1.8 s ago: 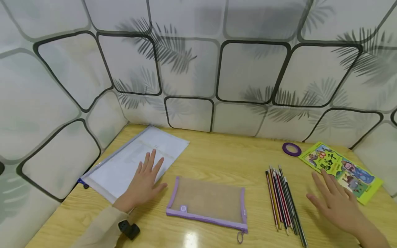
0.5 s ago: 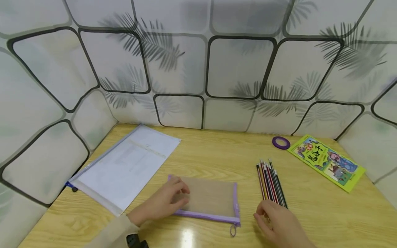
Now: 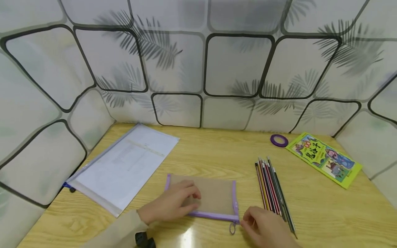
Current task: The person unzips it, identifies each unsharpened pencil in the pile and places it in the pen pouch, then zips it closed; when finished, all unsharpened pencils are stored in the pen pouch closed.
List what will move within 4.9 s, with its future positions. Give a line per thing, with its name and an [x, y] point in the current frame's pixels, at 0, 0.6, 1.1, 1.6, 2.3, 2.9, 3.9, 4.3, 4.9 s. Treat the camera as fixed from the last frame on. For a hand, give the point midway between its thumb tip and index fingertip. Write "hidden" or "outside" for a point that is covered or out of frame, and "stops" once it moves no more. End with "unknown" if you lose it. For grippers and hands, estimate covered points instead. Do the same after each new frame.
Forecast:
mesh pen pouch with purple zipper: [202, 197] [201, 196] [194, 204] [199, 212] [204, 211] [202, 209] [210, 212] [217, 212] [213, 213]
left hand: [199, 203] [205, 214] [207, 218] [213, 214] [222, 212] [224, 168] [227, 178] [223, 176] [221, 174]
right hand: [242, 222] [231, 231] [234, 218] [239, 199] [242, 181] [241, 178] [233, 172] [230, 173] [225, 179]

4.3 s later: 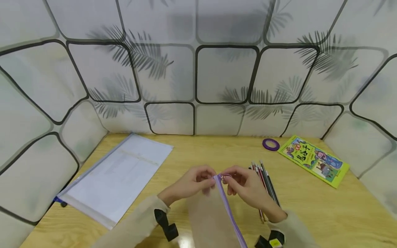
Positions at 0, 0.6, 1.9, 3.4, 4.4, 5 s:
mesh pen pouch with purple zipper: [212, 217] [208, 218] [199, 217] [203, 212] stops
left hand: [216, 180] [215, 178] [206, 167] [206, 161] [208, 185] [213, 189]
right hand: [223, 177] [219, 183] [219, 212] [216, 212] [214, 198] [214, 190]

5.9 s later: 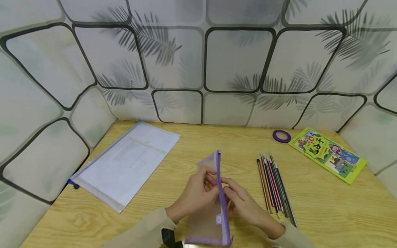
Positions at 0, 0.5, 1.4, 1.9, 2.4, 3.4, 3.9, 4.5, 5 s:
mesh pen pouch with purple zipper: [210, 202] [208, 201] [211, 193] [207, 194] [204, 196] stops
yellow unsharpened pencil: [265, 185] [265, 185] [265, 185] [265, 185] [265, 185] [265, 185] [265, 185] [268, 192] [266, 194]
sharpened striped pencil with black end: [263, 187] [263, 187] [263, 187] [263, 187] [263, 187] [263, 187] [263, 187] [264, 192] [262, 197]
left hand: [216, 181] [218, 182] [207, 170] [208, 172] [205, 173] [204, 171] [202, 171] [203, 172] [203, 174]
right hand: [220, 183] [221, 186] [230, 183] [230, 181] [249, 177] [263, 168] [261, 172] [259, 175] [257, 179]

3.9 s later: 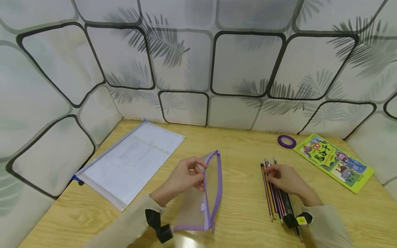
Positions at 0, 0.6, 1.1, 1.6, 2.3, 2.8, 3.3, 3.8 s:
yellow unsharpened pencil: [269, 192] [270, 196] [269, 198] [268, 197] [262, 191] [254, 197] [236, 197] [225, 194]
sharpened striped pencil with black end: [267, 192] [268, 197] [266, 204] stops
right hand: [264, 176] [262, 179] [260, 183] [260, 183] [253, 174] [242, 176] [224, 178] [218, 175]

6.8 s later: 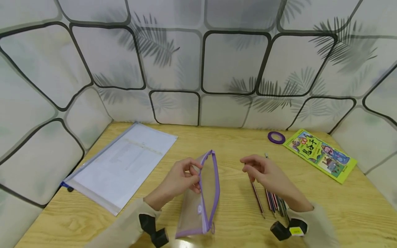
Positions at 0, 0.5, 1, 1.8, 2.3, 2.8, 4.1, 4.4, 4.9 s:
red striped unsharpened pencil: hidden [267, 186] [267, 186] [267, 187] [261, 186] [257, 185] [245, 174] [239, 179] [231, 191]
right hand: [242, 165] [256, 165] [261, 168] [260, 171] [253, 180] [251, 179] [240, 169] [234, 173] [225, 185]

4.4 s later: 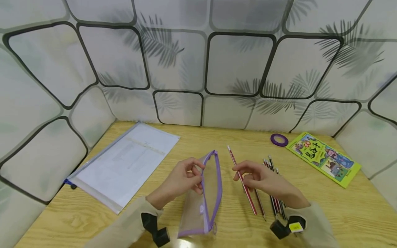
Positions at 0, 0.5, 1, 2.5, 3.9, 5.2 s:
red striped unsharpened pencil: [242, 180] [233, 193] [221, 188] hidden hidden hidden
right hand: [237, 174] [227, 186] [217, 179] [237, 171] [268, 170] [261, 176]

